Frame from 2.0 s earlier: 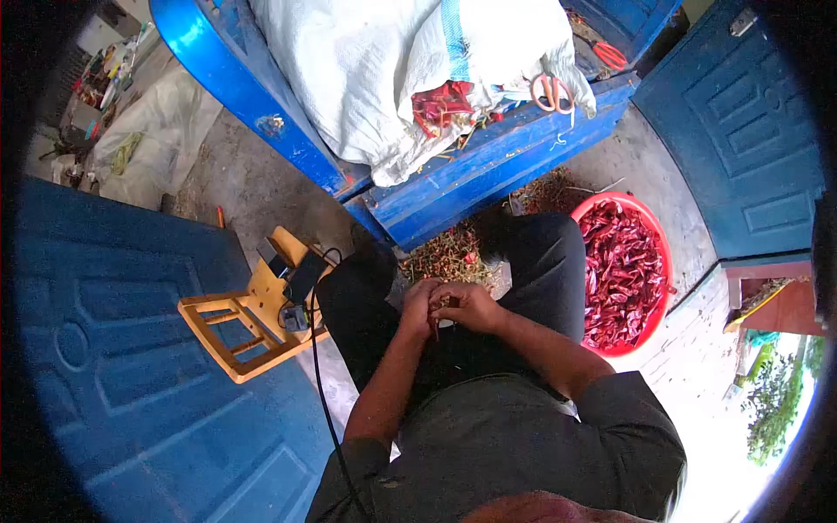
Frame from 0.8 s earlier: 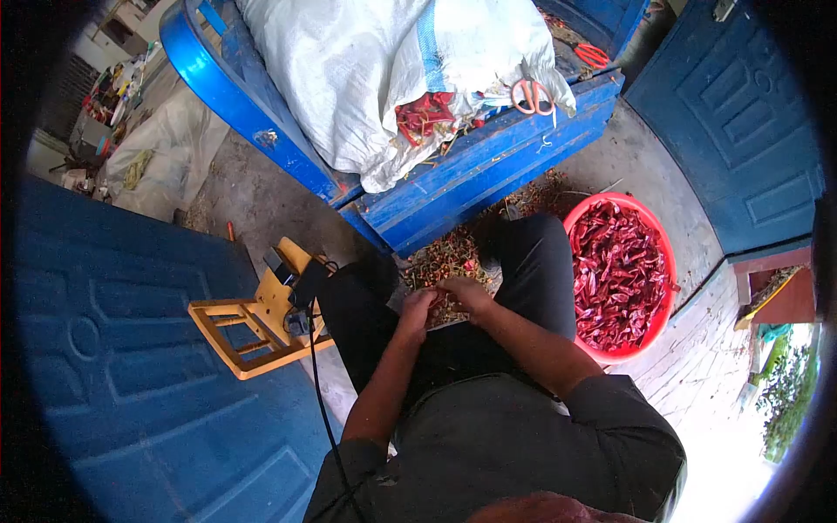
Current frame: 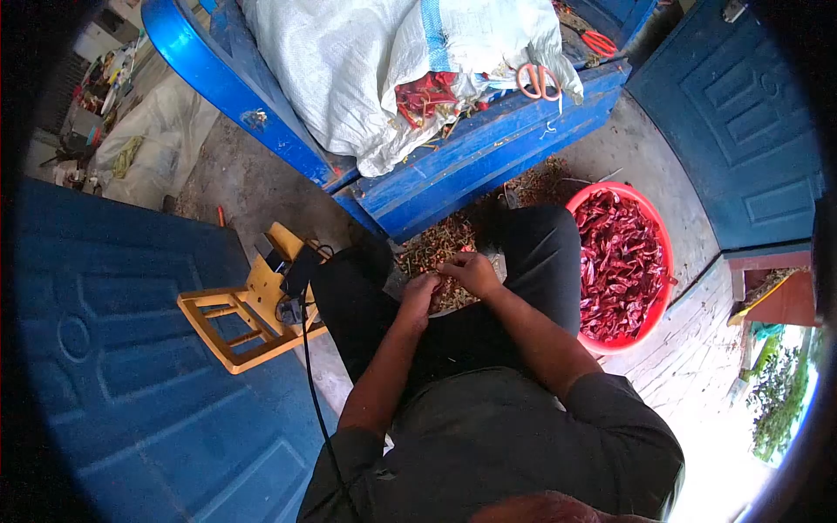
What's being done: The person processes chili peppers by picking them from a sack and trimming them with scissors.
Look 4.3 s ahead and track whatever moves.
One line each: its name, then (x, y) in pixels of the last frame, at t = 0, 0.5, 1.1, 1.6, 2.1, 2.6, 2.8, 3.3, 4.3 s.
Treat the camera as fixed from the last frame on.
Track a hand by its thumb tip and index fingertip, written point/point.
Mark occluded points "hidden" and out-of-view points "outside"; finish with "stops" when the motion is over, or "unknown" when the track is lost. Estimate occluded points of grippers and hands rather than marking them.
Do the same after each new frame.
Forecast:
dried red chili peppers: (441, 284) (455, 271) (452, 265) (435, 277) (432, 272) hidden hidden hidden hidden
dried red chili peppers: hidden hidden hidden hidden hidden hidden hidden (414, 101) (424, 307)
left hand: (435, 272)/(440, 281) (449, 264)/(453, 269) (445, 265)/(451, 266) (428, 276)/(434, 273) (429, 270)/(436, 272) (444, 274)/(451, 272) (435, 277)/(441, 274) (424, 273)/(430, 272) (421, 269)/(431, 273)
right hand: (444, 269)/(453, 272) (461, 249)/(458, 255) (458, 245)/(459, 257) (477, 228)/(473, 235) (437, 271)/(434, 264) (589, 211)/(595, 199) (494, 145)/(494, 133) (405, 90)/(427, 86) (439, 307)/(424, 302)

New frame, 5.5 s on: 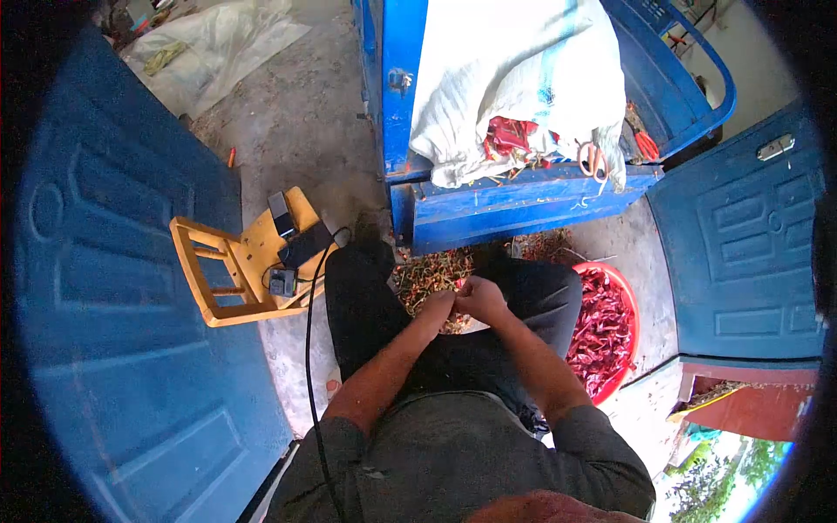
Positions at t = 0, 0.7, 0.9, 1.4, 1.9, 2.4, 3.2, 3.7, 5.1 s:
right hand: (454, 302)/(467, 295) (468, 285)/(470, 279) (469, 285)/(468, 282) (470, 283)/(471, 290) (490, 274)/(493, 277) (461, 293)/(465, 281) (563, 200)/(569, 181) (530, 134)/(534, 131) (492, 147)/(497, 124)

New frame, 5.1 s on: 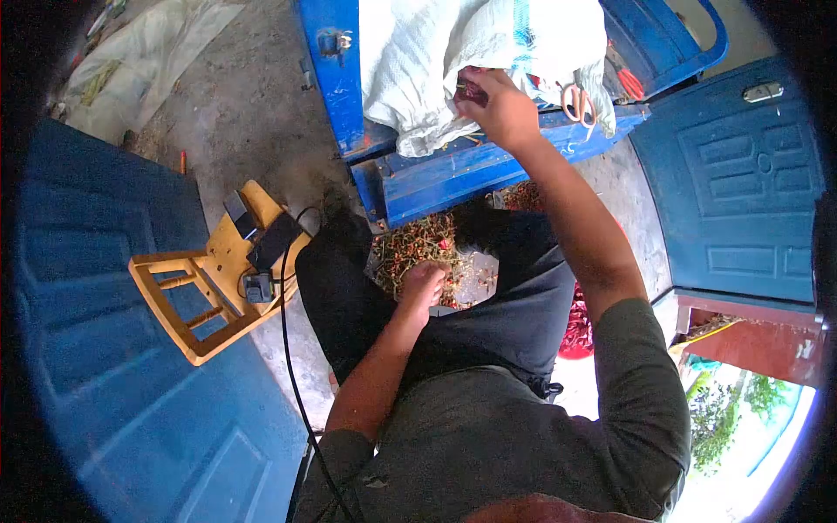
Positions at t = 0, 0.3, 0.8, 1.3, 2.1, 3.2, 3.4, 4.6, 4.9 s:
dried red chili peppers: (472, 93) (483, 90) (481, 273) (438, 299) (442, 292) (443, 285) (446, 276) (444, 267) (485, 263)
right hand: (466, 103)/(469, 75) (482, 100)/(492, 76) (491, 254)/(485, 236) (446, 307)/(437, 294) (447, 281)/(450, 275) (454, 265)/(451, 272) (452, 263)/(453, 269) (461, 267)/(458, 248) (506, 253)/(507, 246)

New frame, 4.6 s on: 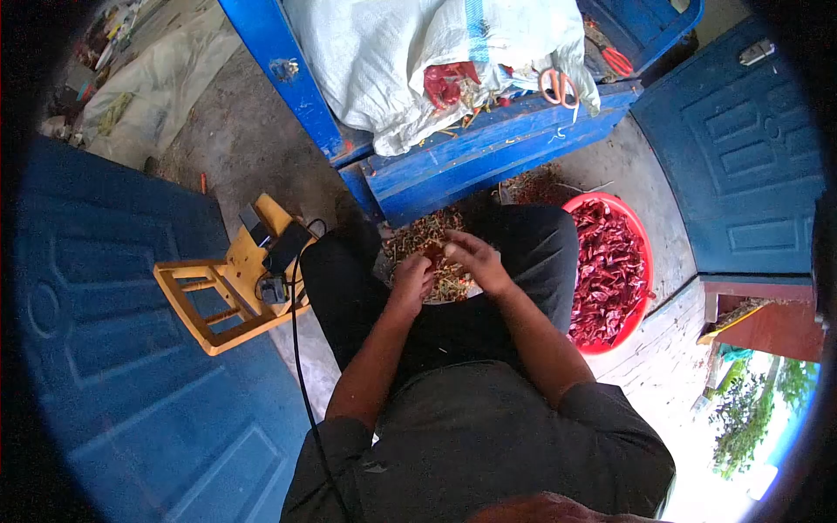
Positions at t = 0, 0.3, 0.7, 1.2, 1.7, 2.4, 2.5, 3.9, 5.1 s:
dried red chili peppers: (434, 256) (471, 249) hidden hidden hidden hidden hidden hidden hidden
dried red chili pepper: hidden hidden hidden (442, 85) (548, 138) hidden hidden hidden hidden
dried red chili peppers: hidden hidden hidden hidden hidden hidden hidden (463, 96) (428, 291)
left hand: (428, 259)/(430, 262) (447, 261)/(449, 263) (454, 262)/(454, 264) (427, 264)/(430, 264) (437, 265)/(440, 266) (438, 265)/(442, 266) (432, 264)/(435, 265) (439, 265)/(441, 267) (421, 268)/(433, 272)
right hand: (448, 254)/(448, 238) (490, 237)/(491, 231) (600, 208)/(610, 196) (451, 96)/(448, 84) (542, 144)/(543, 140) (479, 81)/(483, 73) (460, 62)/(467, 58) (462, 93)/(467, 76) (436, 298)/(430, 284)

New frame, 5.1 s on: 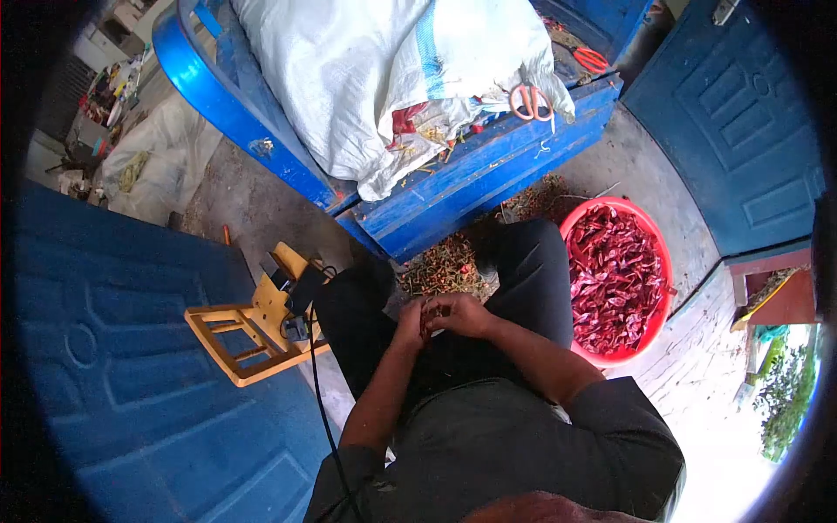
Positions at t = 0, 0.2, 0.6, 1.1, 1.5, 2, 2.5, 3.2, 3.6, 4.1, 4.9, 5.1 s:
dried red chili peppers: (429, 318) (434, 320) (440, 308) (437, 304) (442, 300) (445, 287) (430, 289) (434, 297) hidden hidden hidden hidden
dried red chili peppers: hidden hidden hidden hidden hidden hidden hidden hidden hidden hidden (448, 144) (446, 162)
left hand: (422, 297)/(433, 300) (426, 299)/(440, 303) (427, 294)/(438, 302) (432, 297)/(438, 303) (438, 294)/(443, 302) (439, 291)/(444, 290) (427, 287)/(430, 285) (427, 285)/(434, 292) (439, 296)/(445, 294) stops
right hand: (434, 323)/(429, 311) (435, 322)/(433, 308) (439, 307)/(442, 296) (442, 289)/(435, 293) (445, 290)/(451, 294) (455, 273)/(455, 282) (471, 257)/(480, 261) (438, 302)/(431, 283) (574, 240)/(575, 237) (482, 138)/(480, 125) (441, 154)/(446, 125) (442, 159)/(445, 139)

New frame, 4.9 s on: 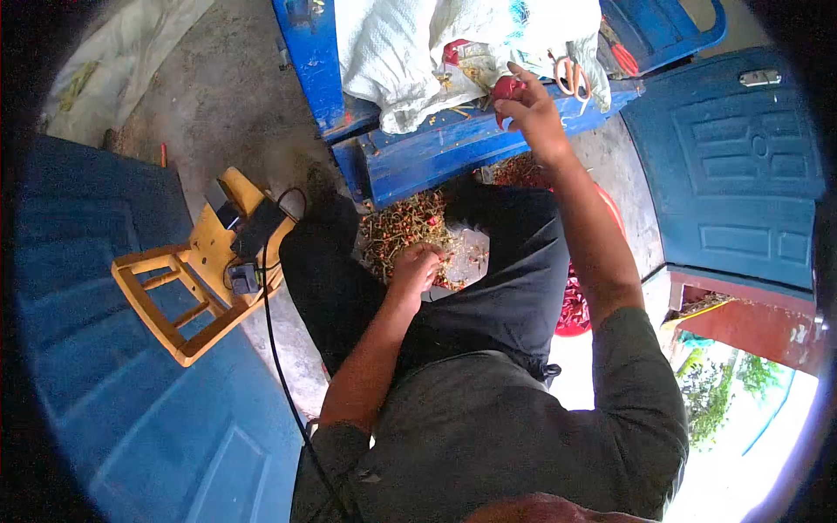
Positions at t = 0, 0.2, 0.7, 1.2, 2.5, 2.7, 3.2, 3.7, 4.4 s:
dried red chili peppers: (506, 94) (506, 114) (430, 294) (426, 289) (437, 264) (435, 262) (442, 254) (448, 245) (455, 244)
left hand: (436, 260)/(442, 256) (436, 262)/(441, 258) (428, 253)/(435, 254) (420, 250)/(429, 254) (431, 247)/(441, 256) (430, 246)/(438, 258) (437, 243)/(443, 253) (441, 242)/(452, 246) (445, 242)/(457, 246)
right hand: (499, 103)/(508, 71) (505, 110)/(509, 88) (440, 296)/(434, 284) (433, 290)/(432, 273) (449, 254)/(447, 247) (442, 252)/(441, 253) (453, 231)/(448, 243) (459, 227)/(459, 237) (467, 222)/(463, 231)

